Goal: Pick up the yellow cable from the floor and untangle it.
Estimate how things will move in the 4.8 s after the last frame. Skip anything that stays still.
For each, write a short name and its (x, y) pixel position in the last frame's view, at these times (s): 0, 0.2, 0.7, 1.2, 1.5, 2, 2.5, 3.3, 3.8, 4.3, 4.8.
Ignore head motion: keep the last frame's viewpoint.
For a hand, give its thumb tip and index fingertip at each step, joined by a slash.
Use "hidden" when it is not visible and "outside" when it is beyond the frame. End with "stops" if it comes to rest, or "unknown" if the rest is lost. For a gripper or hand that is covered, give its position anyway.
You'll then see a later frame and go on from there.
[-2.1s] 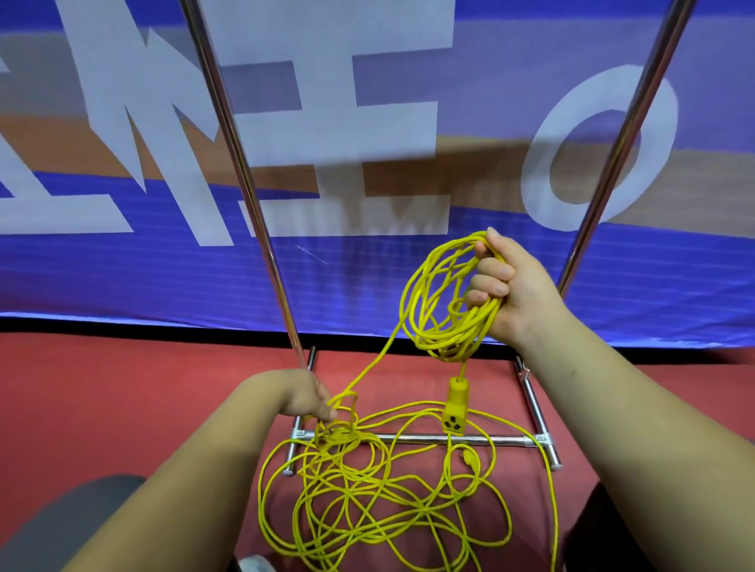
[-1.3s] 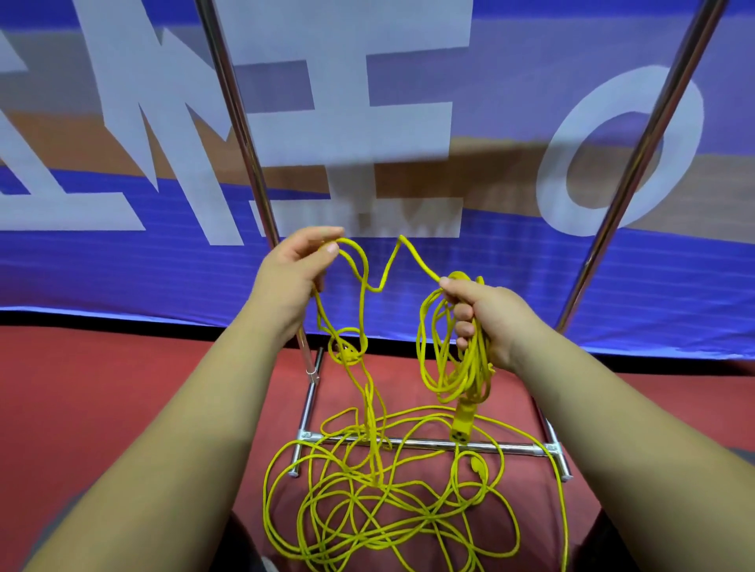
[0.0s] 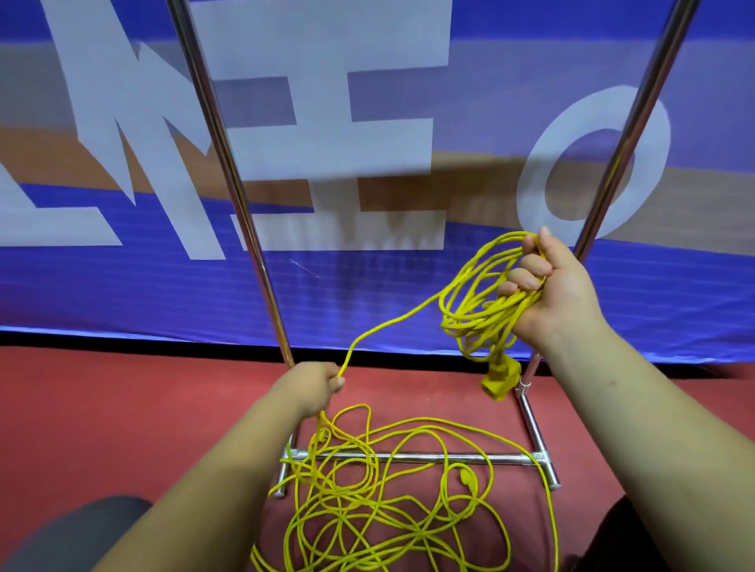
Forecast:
yellow extension cable: (484, 307) (480, 319) (426, 393) (418, 389) (430, 395) (420, 377) (460, 308) (449, 369) (405, 416) (411, 382) (435, 327)
left hand: (340, 380)/(327, 392) (381, 371)/(375, 370) (380, 359)/(387, 353) (362, 382)/(356, 405) (354, 339)/(351, 356) (359, 367)/(344, 356) (316, 377)/(297, 396) (374, 397)/(410, 394) (347, 352)/(362, 336) (373, 380)/(379, 375) (342, 410)/(340, 407)
right hand: (537, 228)/(526, 243) (493, 246)/(495, 258) (395, 347)/(386, 358) (398, 333)/(405, 339) (399, 338)/(413, 362) (406, 318)/(424, 323) (496, 245)/(506, 260) (424, 318)/(422, 326) (375, 356)/(386, 372) (386, 310)/(400, 322) (444, 265)/(460, 273)

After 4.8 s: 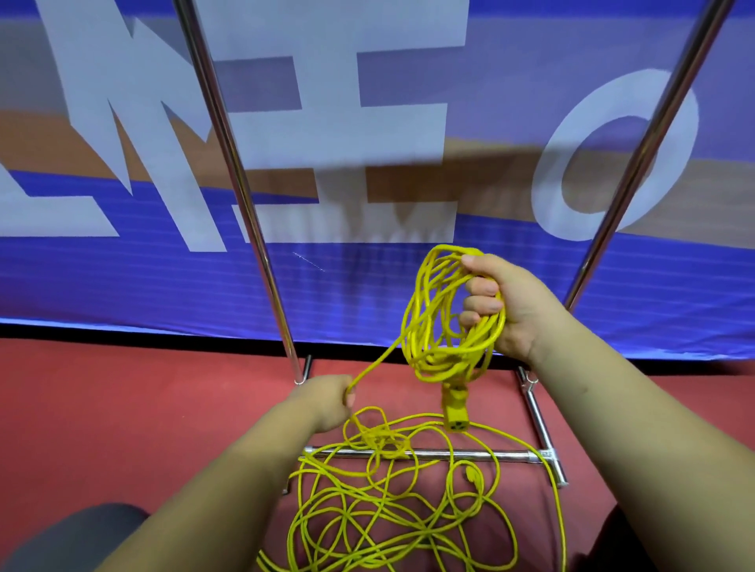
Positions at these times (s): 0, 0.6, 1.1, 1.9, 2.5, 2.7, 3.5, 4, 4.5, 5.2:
yellow extension cable: (448, 324) (454, 341) (438, 332) (474, 353) (422, 409) (421, 412) (427, 394) (424, 381) (434, 414) (423, 382)
left hand: (349, 409)/(347, 406) (295, 269)/(303, 268) (307, 357)/(277, 380) (375, 397)/(369, 400) (391, 371)/(389, 358) (383, 355)/(380, 344) (342, 315)/(336, 327) (360, 352)/(349, 365) (380, 322)/(375, 322) (375, 339)/(371, 327)
right hand: (460, 260)/(479, 269) (455, 283)/(443, 282) (476, 255)/(475, 274) (466, 274)/(474, 286) (388, 348)/(391, 376) (387, 348)/(398, 390) (394, 343)/(398, 357) (410, 322)/(427, 330) (397, 364)/(416, 377) (410, 330)/(401, 339)

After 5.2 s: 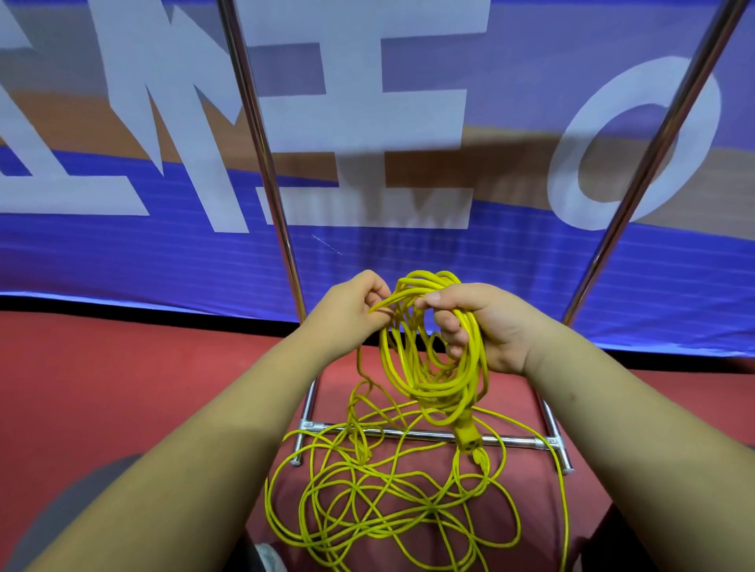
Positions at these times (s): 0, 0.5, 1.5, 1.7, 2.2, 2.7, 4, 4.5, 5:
yellow extension cable: (434, 351) (441, 337) (500, 291) (505, 284) (484, 325) (431, 337) (428, 350) (425, 352) (412, 371)
left hand: (389, 313)/(386, 301) (398, 329)/(387, 330) (349, 409)/(336, 400) (339, 406)/(317, 405) (363, 286)/(361, 309) (361, 233)/(371, 269) (375, 254)/(373, 262) (353, 250)/(354, 252) (360, 243)/(365, 244)
right hand: (424, 301)/(415, 309) (449, 283)/(434, 284) (539, 228)/(548, 234) (543, 221)/(554, 228) (475, 268)/(483, 279) (415, 304)/(413, 313) (409, 309)/(408, 329) (411, 318)/(414, 333) (403, 337)/(388, 348)

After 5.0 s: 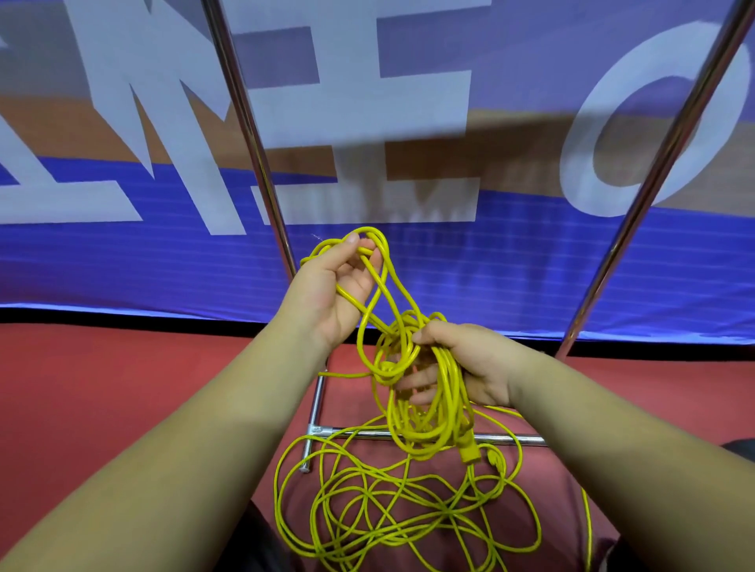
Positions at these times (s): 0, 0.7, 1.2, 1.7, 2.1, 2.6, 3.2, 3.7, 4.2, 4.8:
yellow extension cable: (425, 377) (428, 351) (429, 343) (445, 327) (451, 316) (480, 314) (428, 360) (437, 355) (465, 343) (479, 346)
left hand: (363, 242)/(368, 243) (365, 298)/(335, 306) (403, 299)/(367, 310) (325, 349)/(312, 343) (397, 328)/(386, 347) (376, 312)/(374, 326) (391, 268)/(396, 273) (382, 298)/(394, 270) (409, 374)/(397, 359) (394, 240)/(407, 251)
right hand: (412, 340)/(397, 352) (417, 311)/(410, 318) (425, 299)/(415, 307) (440, 287)/(423, 286) (455, 267)/(447, 267) (490, 246)/(486, 254) (405, 313)/(403, 337) (418, 315)/(409, 328) (457, 281)/(451, 289) (450, 296)/(440, 319)

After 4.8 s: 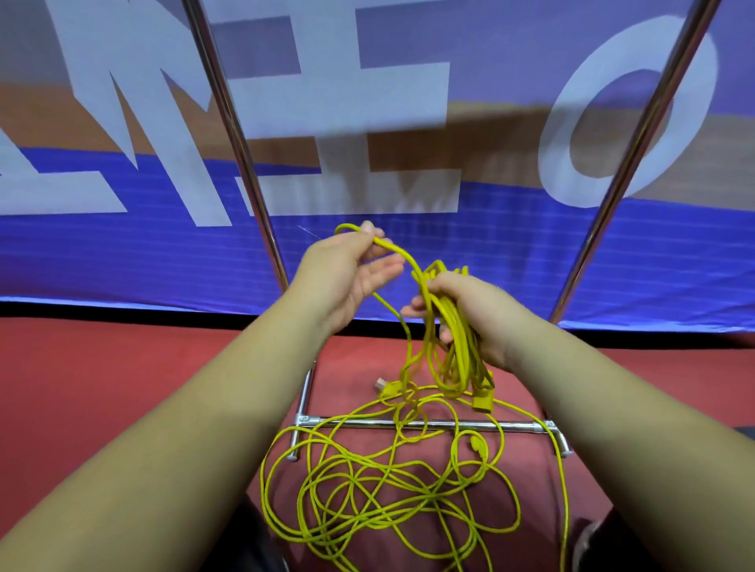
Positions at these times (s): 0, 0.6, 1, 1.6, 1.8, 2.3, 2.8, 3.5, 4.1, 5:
yellow extension cable: (453, 330) (447, 322) (452, 319) (431, 350) (429, 336) (464, 321) (496, 309) (471, 289) (458, 291) (425, 352)
left hand: (371, 228)/(384, 239) (414, 364)/(425, 357) (391, 280)/(396, 286) (323, 262)/(321, 282) (364, 321)/(389, 314) (278, 245)/(292, 251) (310, 239)/(330, 269) (325, 396)/(322, 375) (375, 372)/(359, 394) (368, 254)/(379, 260)
right hand: (427, 282)/(417, 305) (432, 265)/(430, 272) (435, 257)/(430, 279) (401, 302)/(401, 319) (412, 282)/(406, 297) (460, 264)/(451, 272) (501, 247)/(510, 262) (475, 236)/(470, 241) (472, 233)/(463, 242) (403, 318)/(403, 320)

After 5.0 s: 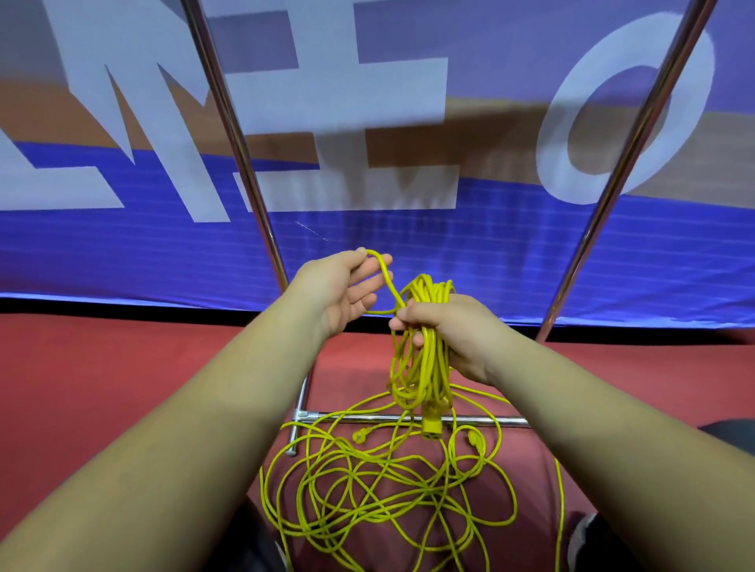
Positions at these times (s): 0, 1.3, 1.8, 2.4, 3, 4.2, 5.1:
yellow extension cable: (422, 348) (440, 336) (427, 338) (422, 339) (423, 347) (475, 264) (461, 315)
left hand: (366, 250)/(377, 257) (389, 287)/(399, 277) (396, 289)/(395, 280) (387, 286)/(393, 291) (408, 318)/(409, 297) (348, 454)/(347, 456) (423, 297)/(423, 285)
right hand: (401, 314)/(401, 316) (428, 293)/(424, 294) (421, 295)/(408, 299) (399, 290)/(403, 303) (396, 312)/(416, 323) (513, 205)/(509, 198) (432, 271)/(428, 282)

